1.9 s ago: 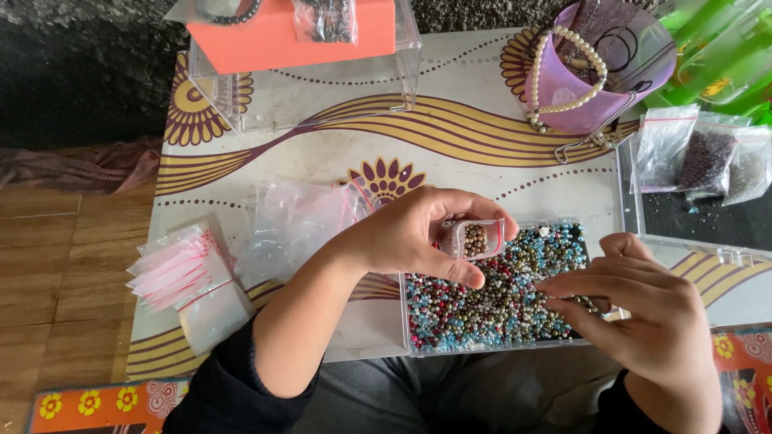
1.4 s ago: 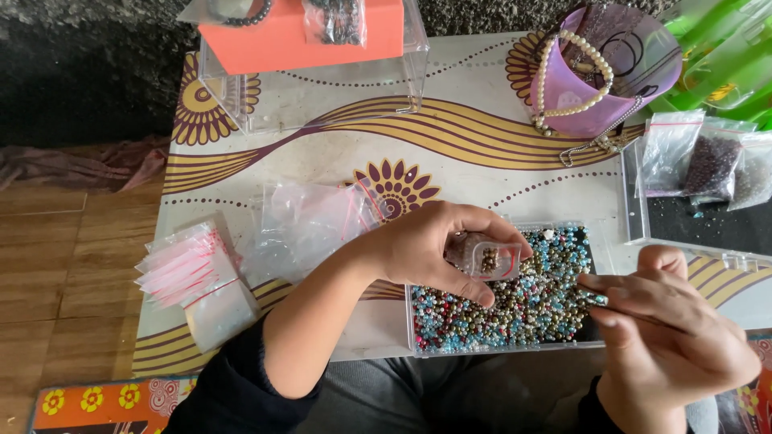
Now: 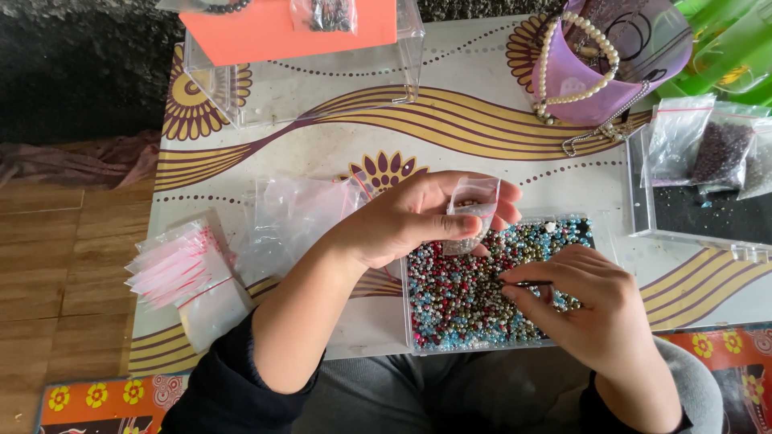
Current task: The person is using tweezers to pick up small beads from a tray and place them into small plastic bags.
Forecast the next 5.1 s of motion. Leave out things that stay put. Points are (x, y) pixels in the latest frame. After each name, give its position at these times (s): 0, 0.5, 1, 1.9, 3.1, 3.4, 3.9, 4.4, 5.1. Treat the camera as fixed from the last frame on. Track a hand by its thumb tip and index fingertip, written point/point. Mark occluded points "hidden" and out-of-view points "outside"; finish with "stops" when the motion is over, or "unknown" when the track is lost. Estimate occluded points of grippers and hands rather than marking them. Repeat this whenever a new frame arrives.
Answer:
small zip bag of gold beads: (468, 217) (468, 213) (468, 213) (489, 260) (480, 225) (481, 233) (483, 226) (484, 226) (481, 240)
black tweezers: (536, 283) (540, 284) (562, 277) (624, 305) (534, 272) (644, 301) (562, 278) (527, 284) (638, 286)
left hand: (475, 232)/(514, 198) (477, 228)/(514, 190) (476, 229)/(516, 194) (476, 315)/(524, 254) (476, 273)/(513, 206) (480, 281)/(519, 224) (476, 270)/(515, 213) (478, 275)/(518, 212) (475, 288)/(519, 231)
right hand: (509, 296)/(510, 276) (518, 292)/(517, 275) (540, 292)/(538, 266) (570, 298)/(593, 277) (514, 279)/(511, 264) (590, 287)/(604, 270) (535, 290)/(536, 270) (513, 287)/(510, 282) (602, 285)/(626, 271)

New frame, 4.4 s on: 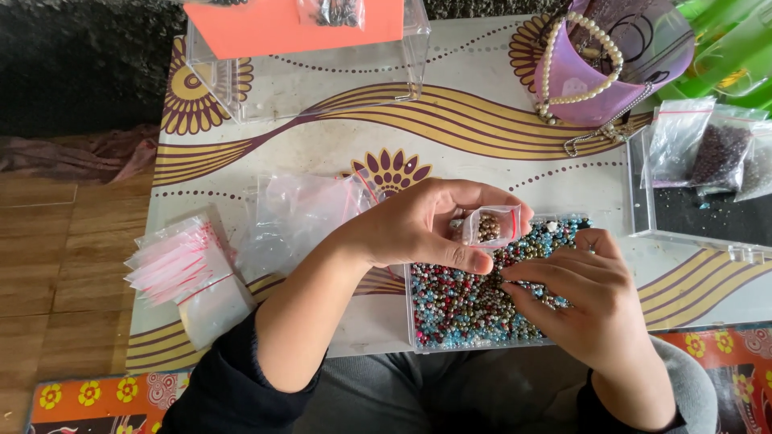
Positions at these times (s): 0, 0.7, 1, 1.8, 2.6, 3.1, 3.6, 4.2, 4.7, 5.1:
small zip bag of gold beads: (487, 227) (484, 240) (485, 229) (487, 232) (489, 256) (487, 235) (486, 235) (492, 262) (488, 242) (487, 244)
black tweezers: (528, 285) (639, 286) (536, 289) (528, 290) (633, 306) (553, 290) (529, 292) (627, 289) (567, 335) (536, 331)
left hand: (481, 275)/(520, 213) (479, 288)/(521, 232) (479, 281)/(519, 218) (481, 280)/(519, 215) (482, 307)/(521, 251) (482, 284)/(518, 219) (480, 284)/(518, 218) (481, 316)/(528, 257) (481, 288)/(517, 231) (479, 289)/(518, 232)
right hand: (514, 287)/(511, 282) (603, 285)/(627, 271) (518, 298)/(518, 284) (510, 295)/(510, 282) (606, 300)/(620, 294) (534, 299)/(535, 289) (513, 303)/(514, 296) (584, 281)/(602, 270) (547, 343)/(547, 334) (525, 340)/(529, 332)

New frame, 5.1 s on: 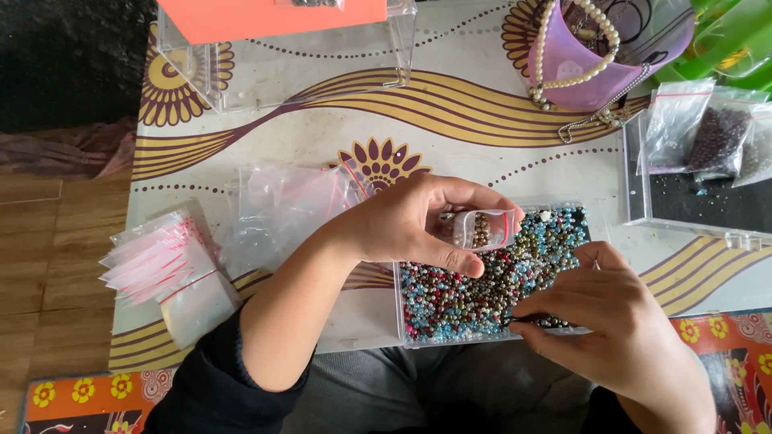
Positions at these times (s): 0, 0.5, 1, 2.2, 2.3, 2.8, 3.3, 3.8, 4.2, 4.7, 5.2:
small zip bag of gold beads: (480, 230) (482, 242) (482, 232) (481, 245) (482, 245) (468, 210) (465, 208) (465, 199) (464, 193) stops
black tweezers: (531, 318) (631, 311) (558, 301) (597, 272) (572, 254) (488, 312) (562, 241) (520, 263) (548, 284) (519, 262) (565, 258)
left hand: (472, 276)/(512, 217) (481, 293)/(517, 233) (473, 279)/(511, 221) (477, 299)/(519, 239) (479, 299)/(518, 239) (476, 217)/(516, 182) (470, 198)/(514, 177) (467, 190)/(507, 173) stops
right hand: (519, 327)/(524, 319) (585, 311)/(606, 313) (546, 319)/(544, 304) (563, 276)/(578, 276) (549, 267)/(569, 246) (478, 323)/(476, 312) (550, 247)/(552, 230) (520, 285)/(479, 277) (533, 308)/(516, 304) (511, 267)/(516, 261) (570, 273)/(567, 252)

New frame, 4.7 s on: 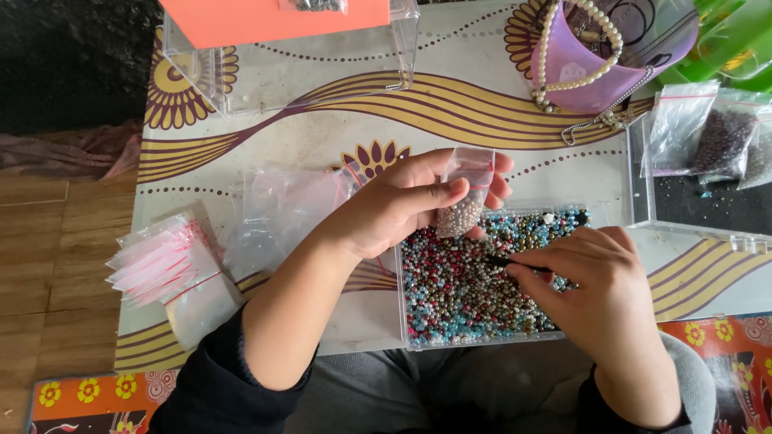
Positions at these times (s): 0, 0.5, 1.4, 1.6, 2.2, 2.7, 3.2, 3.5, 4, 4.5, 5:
small zip bag of gold beads: (464, 194) (465, 194) (465, 198) (468, 197) (469, 207) (473, 204) (487, 219) (482, 213) (475, 203) (476, 202) (489, 221)
black tweezers: (521, 265) (568, 261) (534, 260) (528, 257) (560, 263) (522, 254) (612, 229) (623, 221) (516, 240) (513, 238) (595, 228)
left hand: (467, 190)/(507, 167) (470, 192)/(507, 171) (471, 202)/(510, 173) (473, 204)/(512, 174) (476, 217)/(515, 186) (478, 221)/(518, 186) (469, 255)/(519, 202) (478, 244)/(517, 194) (466, 225)/(509, 182) (468, 223)/(511, 179) (484, 258)/(522, 205)
right hand: (514, 270)/(518, 263) (572, 277)/(570, 255) (513, 277)/(523, 252) (507, 275)/(512, 253) (535, 278)/(539, 261) (501, 271)/(506, 254) (559, 242)/(581, 223) (576, 245)/(597, 213) (503, 256)/(507, 239) (502, 254)/(503, 239) (547, 244)/(585, 217)

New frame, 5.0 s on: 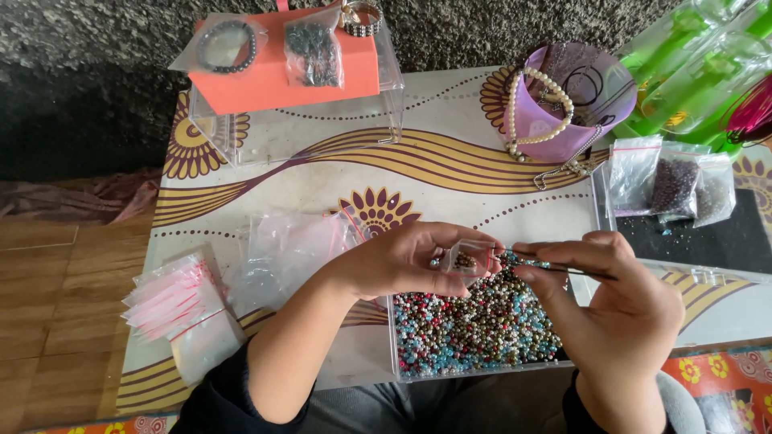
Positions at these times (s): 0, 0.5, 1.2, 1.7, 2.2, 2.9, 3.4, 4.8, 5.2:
small zip bag of gold beads: (468, 260) (445, 232) (449, 237) (452, 244) (446, 231) (465, 269) (453, 246) (468, 262) (461, 252)
black tweezers: (557, 266) (484, 278) (522, 270) (562, 261) (489, 271) (547, 276) (503, 268) (576, 275) (536, 269)
left hand: (464, 294)/(497, 246) (441, 249)/(480, 212) (444, 256)/(481, 220) (449, 265)/(484, 226) (446, 249)/(481, 212) (452, 303)/(493, 263) (443, 267)/(484, 227) (459, 299)/(497, 257) (449, 275)/(485, 236)
right hand: (519, 281)/(547, 257) (469, 294)/(476, 278) (499, 284)/(510, 267) (532, 275)/(544, 256) (473, 287)/(484, 272) (511, 291)/(541, 267) (485, 284)/(496, 273) (536, 288)/(562, 270) (516, 284)/(525, 272)

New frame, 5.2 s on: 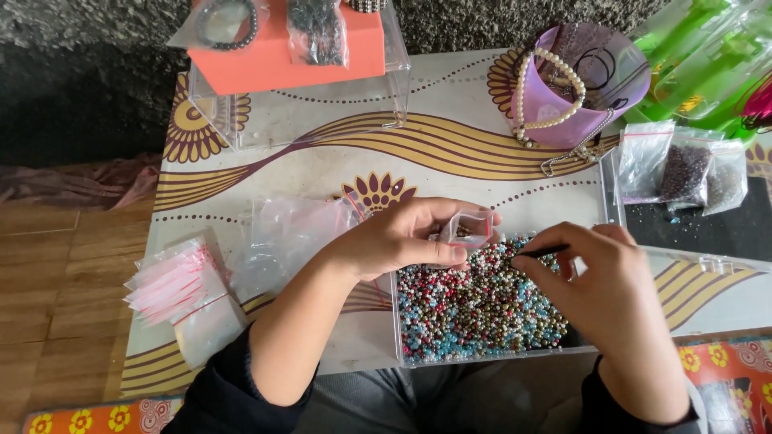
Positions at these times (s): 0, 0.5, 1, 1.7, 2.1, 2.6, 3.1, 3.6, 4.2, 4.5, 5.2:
small zip bag of gold beads: (464, 235) (463, 229) (470, 257) (462, 228) (462, 232) (465, 235) (459, 223) (458, 224) (471, 253) (456, 231) (429, 198)
black tweezers: (540, 252) (520, 250) (568, 261) (520, 241) (543, 239) (562, 229) (520, 240) (515, 239) (580, 255) (599, 236) (505, 254)
left hand: (452, 259)/(488, 219) (452, 253)/(486, 215) (460, 292)/(494, 252) (450, 251)/(484, 215) (451, 254)/(488, 218) (455, 261)/(491, 227) (451, 247)/(485, 208) (450, 249)/(485, 209) (457, 285)/(495, 246) (455, 253)/(492, 224) (429, 181)/(468, 171)
right hand: (521, 268)/(529, 255) (503, 266)/(512, 258) (523, 275)/(554, 254) (504, 255)/(514, 246) (519, 254)/(532, 237) (538, 245)/(552, 220) (504, 253)/(511, 246) (500, 252)/(505, 246) (535, 269)/(563, 252) (570, 249)/(596, 233) (494, 260)/(490, 244)

